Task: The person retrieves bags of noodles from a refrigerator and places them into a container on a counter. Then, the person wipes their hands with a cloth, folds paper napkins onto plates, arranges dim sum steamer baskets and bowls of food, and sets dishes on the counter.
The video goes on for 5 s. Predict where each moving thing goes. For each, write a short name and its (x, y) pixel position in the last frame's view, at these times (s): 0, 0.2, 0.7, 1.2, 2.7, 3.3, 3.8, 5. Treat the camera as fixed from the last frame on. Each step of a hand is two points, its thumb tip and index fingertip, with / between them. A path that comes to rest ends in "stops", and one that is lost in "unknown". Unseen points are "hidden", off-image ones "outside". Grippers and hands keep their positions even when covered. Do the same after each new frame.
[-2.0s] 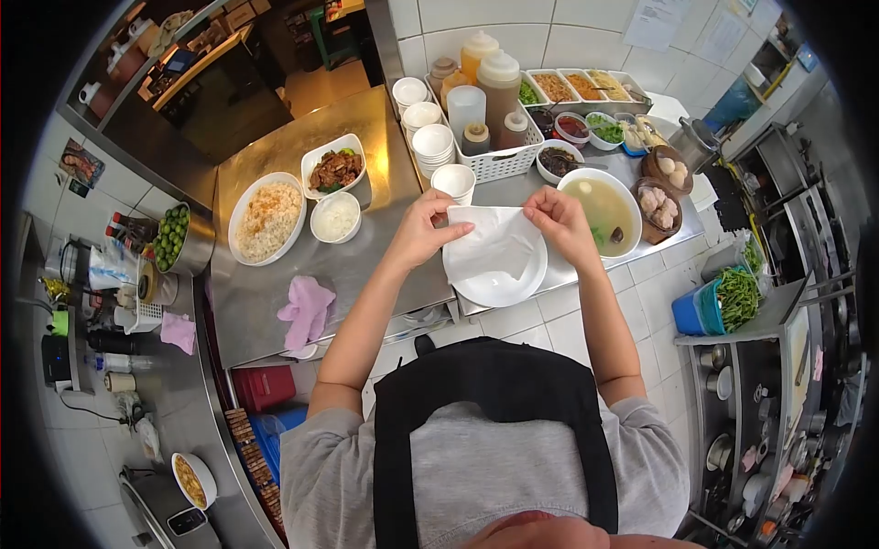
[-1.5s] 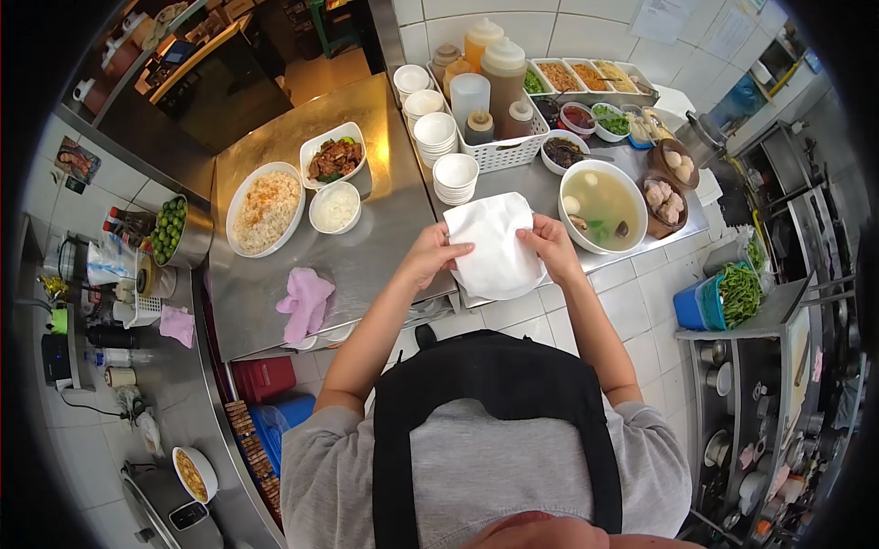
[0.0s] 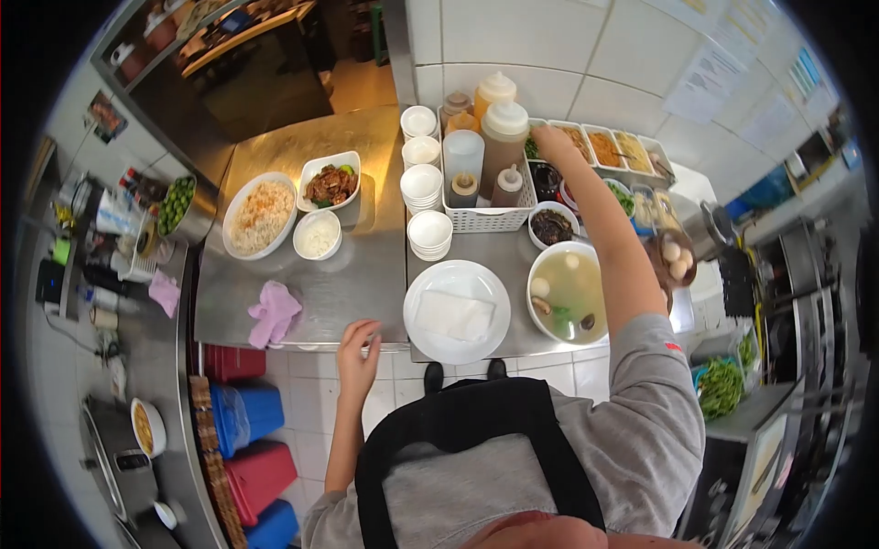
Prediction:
large white bowl of soup: (567, 292) (567, 292) (567, 292) (567, 292) (567, 292) (567, 292) (574, 295) (484, 301)
left hand: (381, 340)/(383, 326) (386, 360)/(387, 348) (413, 368)/(416, 356) (425, 351)/(430, 341) (420, 368)/(424, 357) (485, 322)/(492, 308) (526, 305)/(543, 258) unknown
right hand: (543, 143)/(538, 140) (535, 139)/(529, 135) (543, 129)/(542, 126) (593, 281)/(589, 270) (573, 128)/(573, 123) (600, 285)/(596, 272) (591, 350)/(617, 307) (518, 350)/(529, 285)

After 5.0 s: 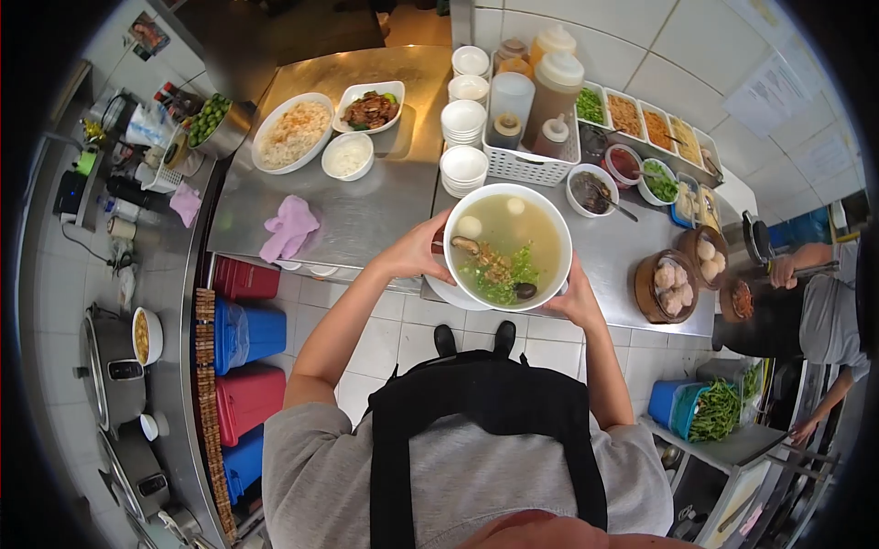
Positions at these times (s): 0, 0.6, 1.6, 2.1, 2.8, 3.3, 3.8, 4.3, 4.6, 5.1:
large white bowl of soup: (507, 247) (481, 250) stops
bamboo steamer of pink pork dumplings: (668, 287) (668, 287) (668, 287) (674, 290) (645, 275) (642, 269) stops
bamboo steamer of round white dumplings: (705, 257) (705, 257) (705, 257) (704, 258) (681, 254) (691, 267) stops
pink cleaning cloth: (288, 228) (288, 228) (288, 228) (288, 228) (288, 228) (292, 224) (282, 268) (563, 387) (645, 366) (610, 322)
right hand: (533, 305)/(557, 240) (511, 299)/(541, 231) (678, 344)/(683, 336) (724, 274)/(726, 260) (712, 280)/(721, 270) (711, 295)/(722, 282) (614, 328)/(613, 318) (572, 392)/(566, 365) (651, 368)/(651, 350) (622, 321)/(629, 313)

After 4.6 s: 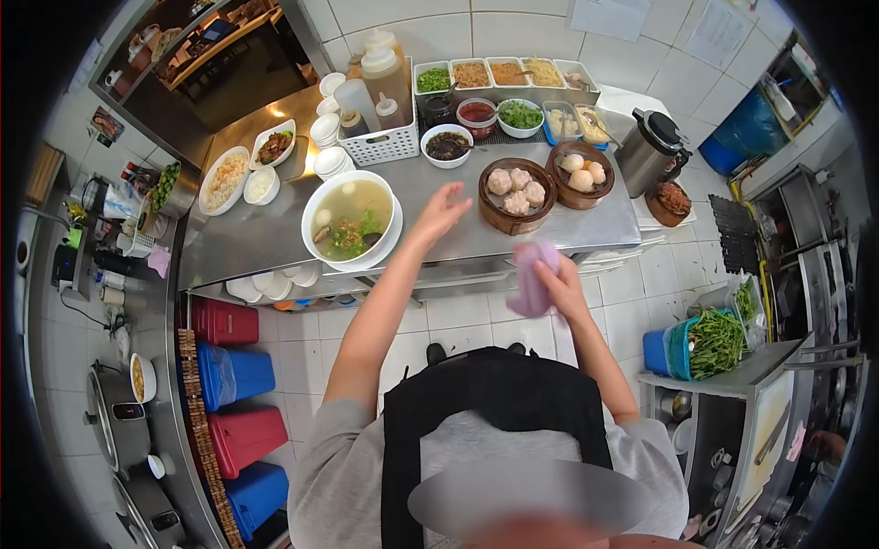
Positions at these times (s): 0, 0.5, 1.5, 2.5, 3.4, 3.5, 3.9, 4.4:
bamboo steamer of pink pork dumplings: (516, 194) (516, 192) (483, 212) (448, 196) stops
bamboo steamer of round white dumplings: (580, 174) (580, 174) (580, 174) (566, 182) (530, 189) (523, 185) (520, 178) (512, 172)
pink cleaning cloth: (534, 276) (496, 251) (525, 215) (594, 231) (605, 191) (604, 208) (611, 216) (574, 169)
left hand: (472, 203)/(464, 187) (485, 188)/(482, 173) (463, 186)/(470, 158) (549, 170)/(546, 150) (529, 150)/(542, 130) (523, 145)/(536, 128) (540, 130)/(540, 115) (497, 241)/(472, 229)
right hand: (527, 269)/(522, 252) (498, 241)/(505, 233) (496, 173)/(482, 168) (608, 204)/(608, 195) (602, 179)/(605, 168) (604, 207)/(609, 194) (614, 219)/(615, 210) (569, 192)/(571, 160)

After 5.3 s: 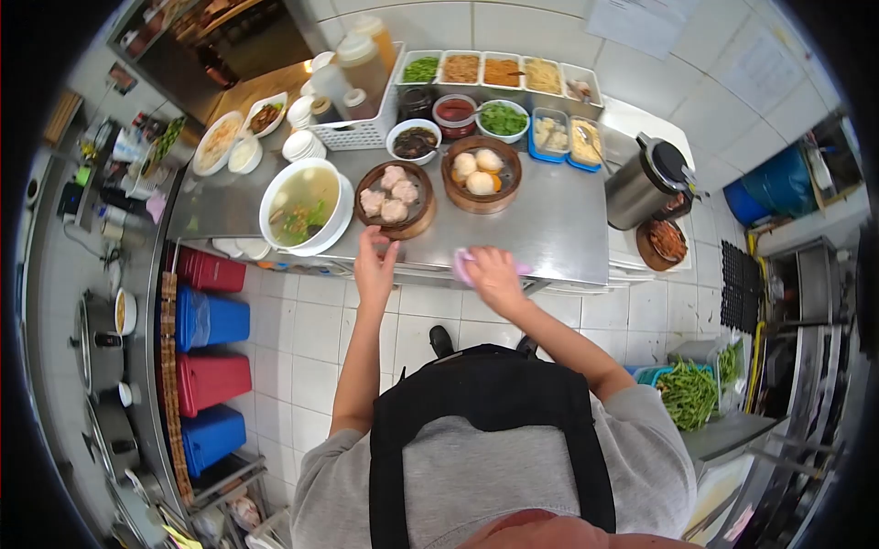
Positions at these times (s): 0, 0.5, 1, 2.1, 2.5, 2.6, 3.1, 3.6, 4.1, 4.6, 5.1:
bamboo steamer of round white dumplings: (481, 173) (478, 171) (470, 180) (472, 230) (476, 168) stops
pink cleaning cloth: (474, 266) (522, 199) (584, 253) (568, 234) (532, 249) (520, 245) (376, 286) (509, 253) (579, 298) (638, 294) (644, 317)
bamboo steamer of chicken feet: (662, 243) (662, 243) (662, 243) (662, 243) (662, 243) (662, 243) (662, 243) (662, 243) (662, 243) (657, 247) (667, 261)
left hand: (395, 244)/(378, 228) (474, 216)/(467, 197) (478, 214)/(465, 203) (470, 270)/(457, 258) (469, 208)/(459, 194) (449, 224)/(441, 207) (388, 293)/(369, 271) (478, 243)/(506, 226) (585, 292)/(579, 291) (650, 279)/(630, 267) (657, 293)/(641, 281)
right hand: (475, 277)/(472, 260) (520, 209)/(527, 196) (619, 222)/(608, 222) (539, 257)/(538, 251) (482, 262)/(484, 242) (456, 252)/(460, 233) (387, 284)/(386, 276) (612, 308)/(608, 310) (690, 236)/(687, 231) (675, 245)/(668, 236) (689, 259)/(682, 248)

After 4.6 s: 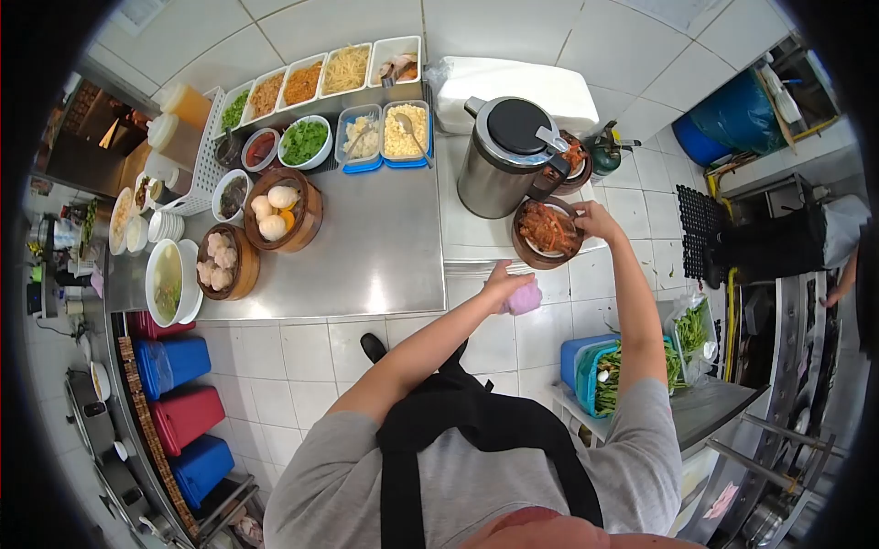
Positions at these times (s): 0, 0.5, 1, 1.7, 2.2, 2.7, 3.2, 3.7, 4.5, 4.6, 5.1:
pink cleaning cloth: (522, 296) (512, 336) (370, 315) (315, 363) (352, 345) (368, 307) (430, 232) (527, 302) (583, 225) (587, 232) (593, 279)
bamboo steamer of chicken feet: (547, 232) (534, 265) (369, 239) (319, 258) (319, 258) (353, 227) (361, 222) (365, 216) stops
bamboo steamer of chicken feet: (570, 162) (570, 162) (570, 162) (570, 162) (570, 162) (570, 162) (570, 162) (570, 162) (567, 182) (572, 191) (565, 240)
left hand: (533, 277)/(512, 262) (521, 309)/(511, 288) (361, 282)/(369, 270) (301, 347)/(288, 308) (315, 268)/(314, 248) (333, 230)/(324, 216) (343, 241)/(322, 224) (313, 306)/(313, 292) (356, 365)/(357, 351) (373, 359)/(376, 346) (534, 272)/(520, 265)
right hand: (576, 224)/(566, 212) (577, 252)/(568, 236) (426, 209)/(424, 198) (330, 351)/(325, 322) (338, 331)/(335, 305) (363, 293)/(365, 271) (430, 207)/(421, 186) (543, 250)/(542, 245) (587, 188)/(605, 182) (593, 198)/(609, 191) (592, 250)/(608, 232)

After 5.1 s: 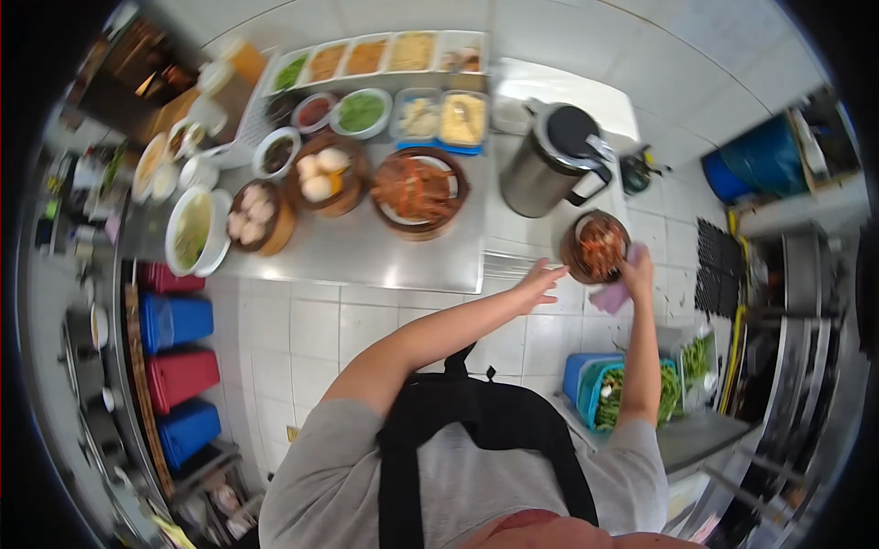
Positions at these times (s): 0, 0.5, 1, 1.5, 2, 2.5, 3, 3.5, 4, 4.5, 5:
pink cleaning cloth: (617, 288) (553, 340) (412, 287) (386, 290) (401, 282) (418, 275) (394, 322) (258, 417) (232, 454) (236, 443) (251, 461)
bamboo steamer of chicken feet: (596, 247) (490, 308) (343, 272) (335, 254) (333, 252) (353, 249) (337, 269) stops
left hand: (567, 271)/(551, 265) (450, 335)/(456, 310) (297, 304)/(324, 286) (311, 279)/(319, 268) (308, 295)/(310, 279) (337, 302)/(335, 282) (320, 313)/(326, 295) (250, 408)/(235, 389) (220, 458)/(219, 451) (226, 454)/(224, 447) (231, 457)/(223, 452)
right hand: (620, 260)/(636, 246) (552, 310)/(575, 271) (389, 256)/(402, 218) (380, 268)/(405, 233) (395, 260)/(414, 225) (417, 255)/(433, 223) (385, 314)/(391, 291) (250, 417)/(238, 410) (218, 432)/(211, 428) (226, 413)/(216, 414) (235, 439)/(230, 441)

